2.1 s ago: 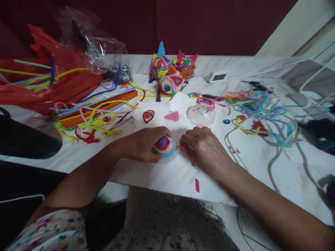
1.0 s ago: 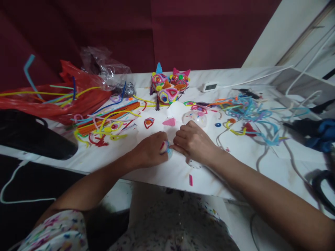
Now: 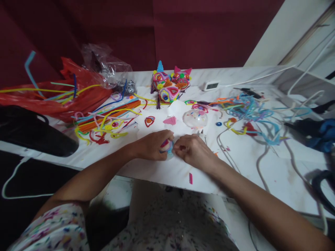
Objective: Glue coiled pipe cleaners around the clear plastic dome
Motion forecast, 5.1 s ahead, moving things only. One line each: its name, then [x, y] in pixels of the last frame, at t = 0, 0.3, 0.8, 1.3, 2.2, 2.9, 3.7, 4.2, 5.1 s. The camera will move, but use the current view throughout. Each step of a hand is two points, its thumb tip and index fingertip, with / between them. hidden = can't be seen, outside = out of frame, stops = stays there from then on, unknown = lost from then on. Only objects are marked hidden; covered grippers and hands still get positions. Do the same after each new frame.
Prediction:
clear dome with coiled pipe cleaners: [167, 147] [168, 145] [166, 146] [164, 147] [163, 148] [169, 135] [170, 134] [170, 133] [171, 135]
white power cord: [258, 162] [258, 162] [258, 162] [258, 162] [258, 162] [258, 162] [262, 156] [259, 154] [247, 150]
left hand: [165, 154]/[174, 140] [165, 155]/[175, 137] [165, 155]/[172, 119] [167, 158]/[164, 132] [164, 157]/[164, 133] [166, 142]/[171, 122] stops
right hand: [177, 150]/[176, 155] [176, 147]/[175, 143] [172, 147]/[160, 145] [171, 150]/[163, 147] [168, 152]/[159, 146] [235, 141]/[238, 153] [268, 138]/[265, 147] [280, 111]/[285, 118] unknown

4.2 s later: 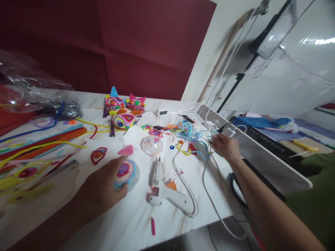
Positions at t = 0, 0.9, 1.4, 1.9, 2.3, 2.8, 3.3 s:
white power cord: [204, 178] [198, 184] stops

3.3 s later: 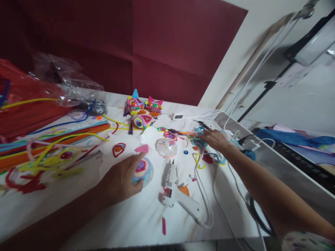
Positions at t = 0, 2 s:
tangle of light blue pipe cleaners: [205, 140] [227, 120]
left hand: [141, 180]/[146, 155] [139, 168]/[142, 150]
right hand: [199, 141]/[199, 137] [226, 104]/[236, 109]

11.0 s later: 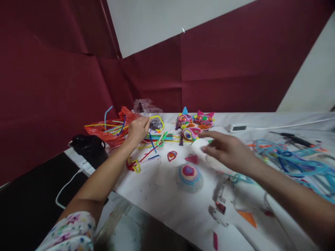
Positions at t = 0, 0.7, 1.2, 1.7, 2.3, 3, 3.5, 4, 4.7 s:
yellow pipe cleaner: [157, 119] [146, 124] [145, 126] [147, 133] [190, 157] [224, 173] [258, 221] [261, 246] [259, 246]
bent green pipe cleaner: [162, 138] [145, 143] [178, 144] [161, 151] stops
left hand: [150, 121]/[151, 122] [139, 128]/[140, 127] [131, 131]/[133, 132] [138, 138]/[141, 137] [166, 153]/[168, 153] [182, 170]/[185, 174] [210, 213]/[205, 211] unknown
right hand: [199, 148]/[195, 139] [144, 130]/[139, 122] [153, 133]/[161, 133] [146, 129]/[148, 135] [208, 164]/[217, 165] [262, 173]/[270, 183] unknown

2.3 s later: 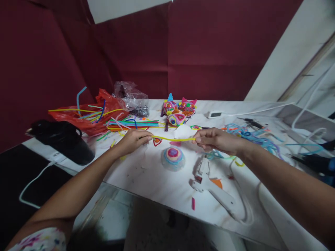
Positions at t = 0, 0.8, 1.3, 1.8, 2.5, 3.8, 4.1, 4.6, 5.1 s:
yellow pipe cleaner: [174, 140] [203, 152] [226, 184] [227, 200] [225, 201] [218, 169] [205, 168] stops
left hand: [151, 137]/[154, 138] [167, 152]/[170, 155] [191, 185]/[186, 184] unknown
right hand: [190, 145]/[198, 145] [231, 148]/[235, 156] unknown

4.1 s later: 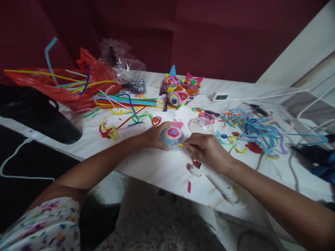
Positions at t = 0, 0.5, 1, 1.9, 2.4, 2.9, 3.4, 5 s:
yellow pipe cleaner: [204, 153] [200, 153] [200, 154] [203, 154] [199, 146] [210, 151] [209, 149] [207, 144]
left hand: [167, 152]/[172, 123] [167, 152]/[172, 125] [169, 150]/[174, 128] [173, 146]/[174, 129] stops
right hand: [185, 144]/[182, 152] [180, 144]/[178, 150] [182, 143]/[178, 149] [183, 145]/[183, 148] [190, 147]/[187, 148] [227, 172]/[215, 170] [218, 186]/[206, 168] unknown

